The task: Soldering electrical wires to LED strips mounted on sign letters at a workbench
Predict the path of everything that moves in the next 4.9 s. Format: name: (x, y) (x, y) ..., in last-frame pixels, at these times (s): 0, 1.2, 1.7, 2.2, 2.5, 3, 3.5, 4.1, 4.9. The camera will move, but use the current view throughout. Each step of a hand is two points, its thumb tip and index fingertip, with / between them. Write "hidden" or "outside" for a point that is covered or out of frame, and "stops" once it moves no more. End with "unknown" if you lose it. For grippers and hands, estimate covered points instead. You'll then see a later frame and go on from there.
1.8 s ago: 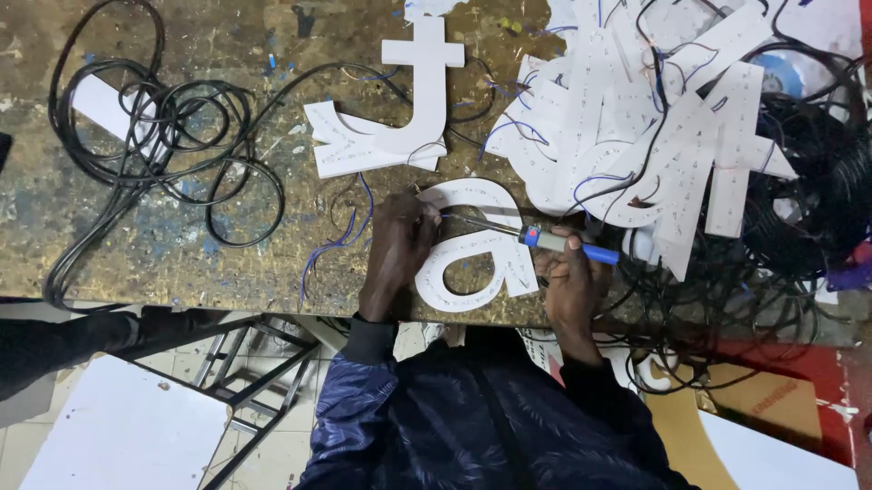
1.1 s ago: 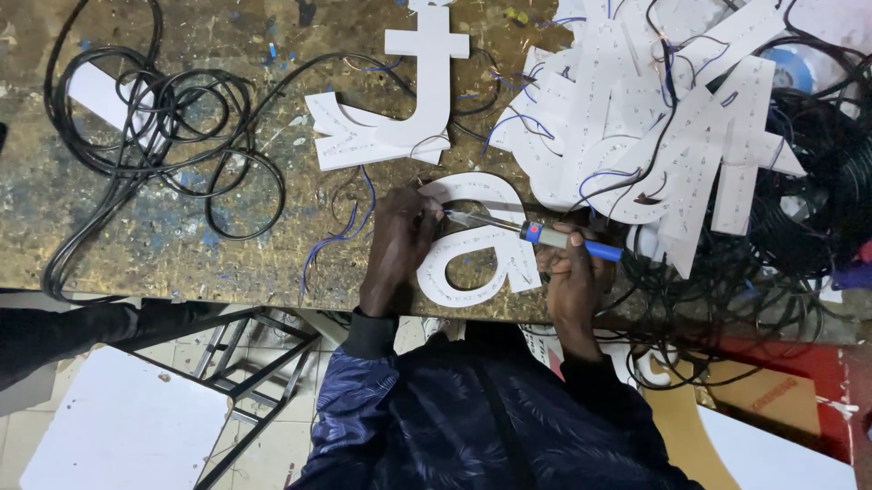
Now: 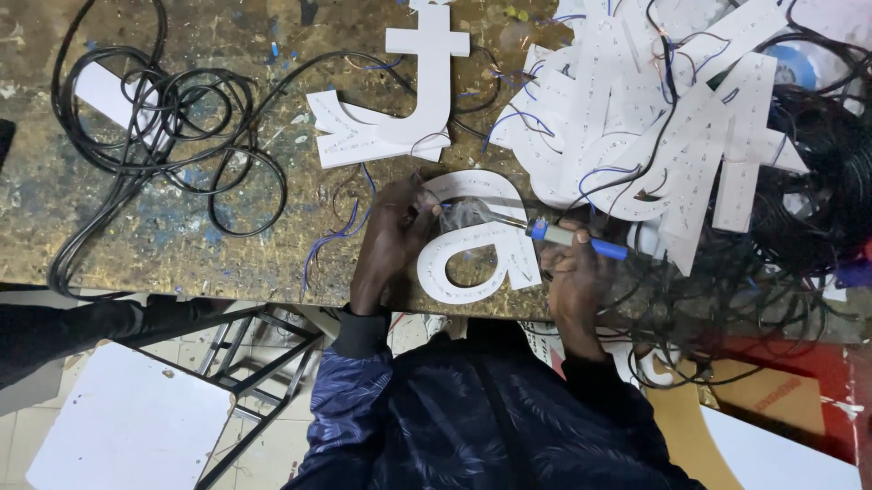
blue-handled soldering iron: (550, 233) (592, 191) (542, 206) (548, 212) (550, 224) (543, 237) stops
long thin blue wire: (341, 234) hidden (304, 249) (284, 238) (329, 232) (352, 221) stops
left hand: (440, 209)/(432, 193) (337, 170)/(338, 163) (366, 213)/(357, 206) (343, 189)/(341, 190) (440, 198)/(448, 181) (440, 212)/(443, 199) (446, 222)/(443, 203) (449, 222)/(444, 200) (446, 226)/(438, 216)
right hand: (582, 234)/(568, 225) (632, 186)/(613, 209) (565, 213)/(556, 198) (573, 220)/(570, 209) (575, 232)/(577, 218) (567, 242)/(557, 231) stops

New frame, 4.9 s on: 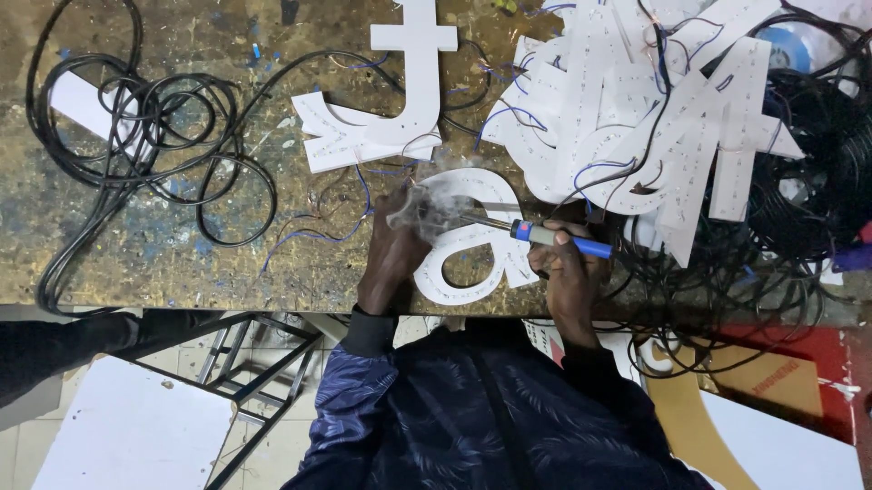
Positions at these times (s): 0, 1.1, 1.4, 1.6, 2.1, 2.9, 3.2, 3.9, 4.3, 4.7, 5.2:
blue-handled soldering iron: (535, 234) (537, 233) (549, 231) (560, 229) (573, 235) (559, 220) (535, 225) (538, 235) (542, 241) (529, 240) (526, 239)
short blue and brown wire lead: hidden hidden hidden hidden hidden (311, 215) (317, 192) (424, 208) (434, 208) stops
left hand: (439, 226)/(430, 216) (450, 214)/(438, 196) (441, 203)/(425, 189) (446, 183)/(428, 160) (391, 162)/(386, 147) (309, 231)/(310, 232) (352, 200)/(345, 200) (438, 214)/(434, 205) (429, 218)/(433, 196) stops
right hand: (561, 236)/(547, 226) (564, 235)/(555, 226) (574, 235)/(569, 228) (588, 230)/(583, 222) (604, 236)/(588, 230) (582, 229)/(576, 229) (560, 232)/(555, 217) (563, 240)/(555, 230) (565, 245)/(555, 236) (553, 243)/(543, 232) (550, 241)/(539, 230)

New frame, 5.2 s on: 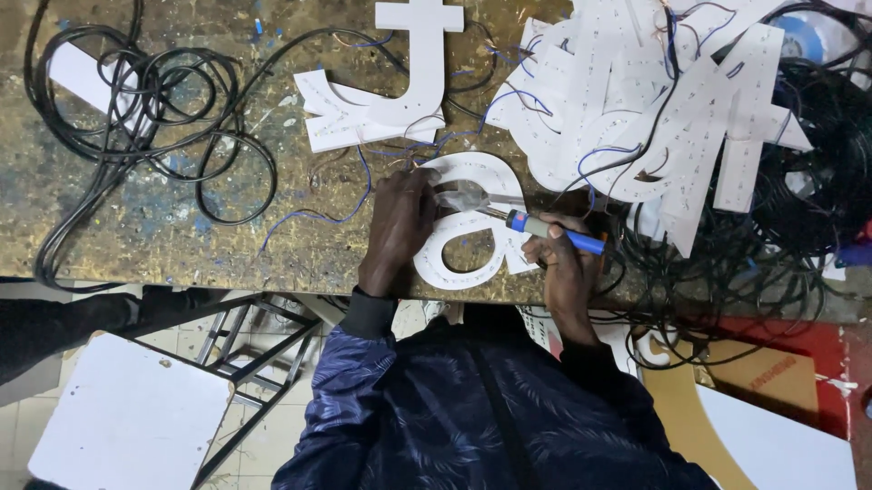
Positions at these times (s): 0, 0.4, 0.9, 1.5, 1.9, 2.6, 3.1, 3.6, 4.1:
blue-handled soldering iron: (530, 225) (529, 224) (531, 224) (629, 174) (595, 204) (595, 173) (569, 197) (501, 184) (525, 172)
short blue and brown wire lead: (437, 191) (438, 192) (435, 191) (432, 120) (455, 108) (436, 145) stops
left hand: (434, 202)/(439, 178) (436, 202)/(440, 179) (432, 205)/(439, 181) (424, 135)/(426, 122) (455, 127)/(452, 96) (444, 214)/(437, 207) (439, 176)/(445, 182) (483, 204)/(482, 207) (492, 196)/(490, 200)
right hand: (555, 226)/(544, 216) (553, 229)/(542, 218) (554, 230)/(548, 217) (667, 172)/(653, 194) (627, 203)/(614, 229) (633, 180)/(604, 200) (591, 212)/(584, 200) (476, 224)/(478, 210) (504, 215)/(505, 210)

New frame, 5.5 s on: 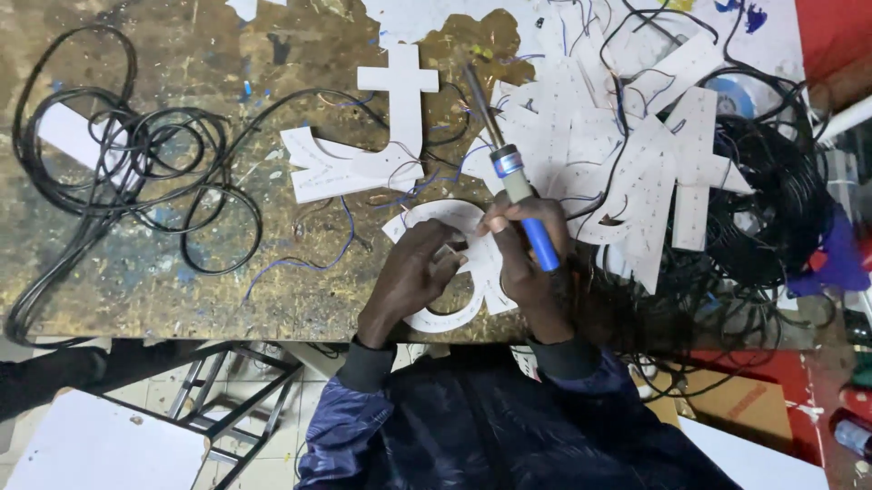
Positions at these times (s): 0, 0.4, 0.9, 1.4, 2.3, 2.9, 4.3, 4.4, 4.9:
blue-handled soldering iron: (514, 177) (559, 172) (481, 195) (470, 209) (528, 229) (532, 245) stops
solder spool with orange end: hidden (411, 271) (307, 217) (327, 209) stops
left hand: (459, 263)/(460, 235) (425, 288)/(438, 254) (333, 211)/(331, 208) (451, 245)/(452, 238) (445, 238)/(461, 212) (442, 231)/(450, 218) (454, 215)/(448, 217) stops
right hand: (495, 214)/(508, 212) (539, 209)/(548, 203) (465, 223)/(468, 238) (458, 241)/(461, 229) (520, 265)/(522, 245) (533, 252)/(542, 239) (548, 250)/(538, 240) stops

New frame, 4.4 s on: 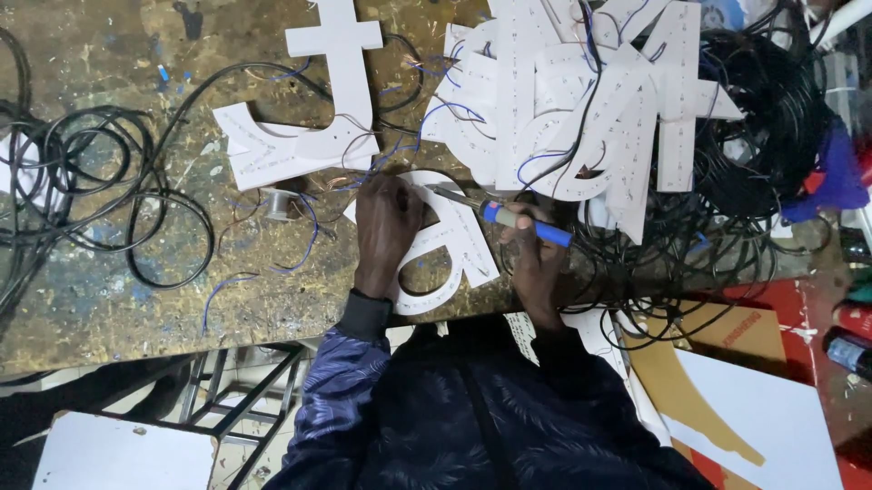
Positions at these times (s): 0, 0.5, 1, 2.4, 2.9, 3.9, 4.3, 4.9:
blue-handled soldering iron: (501, 215) (501, 214) (505, 214) (504, 210) (506, 209) (515, 206) (535, 187) (522, 205)
short blue and brown wire lead: (383, 159) (383, 159) (383, 159) (383, 159) (383, 159) (383, 159) (383, 159) (384, 137)
left hand: (418, 193)/(412, 196) (419, 191)/(411, 195) (418, 192)/(409, 195) (417, 189)/(411, 186) (417, 188)/(411, 191) (413, 193)/(407, 198) (338, 212)/(334, 214) (382, 162)/(381, 149)
right hand: (522, 218)/(510, 207) (521, 216)/(510, 206) (527, 217)/(514, 208) (525, 213)/(515, 204) (529, 214)/(518, 205) (540, 206)/(528, 198) (564, 189)/(554, 179) (539, 214)/(534, 211)

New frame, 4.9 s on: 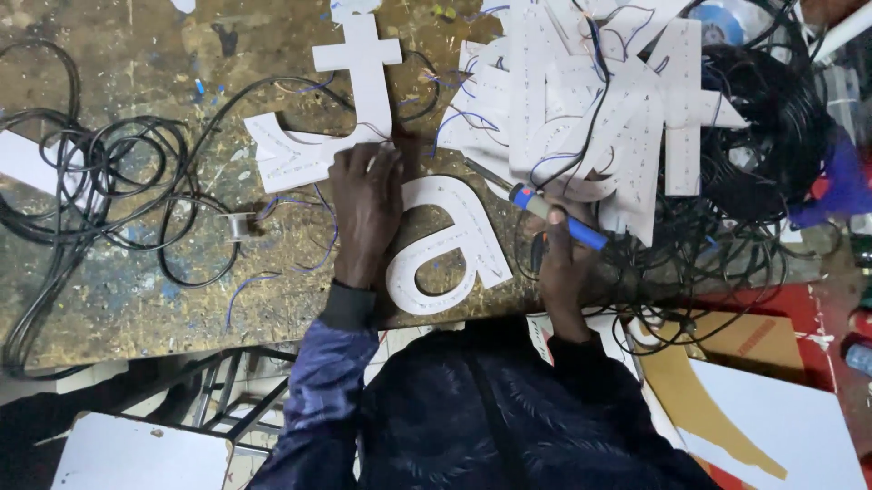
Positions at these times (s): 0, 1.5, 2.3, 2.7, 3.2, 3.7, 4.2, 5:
blue-handled soldering iron: (534, 204) (513, 209) stops
short blue and brown wire lead: (398, 150) (428, 162) stops
left hand: (399, 166)/(399, 154) (421, 193)/(428, 189) stops
right hand: (551, 212)/(546, 210) (528, 213)/(521, 207) (531, 218)/(523, 208) (531, 218)/(523, 212) (533, 222)/(524, 211) (539, 220)/(531, 209) (529, 220)/(522, 212) (537, 217)/(527, 210)

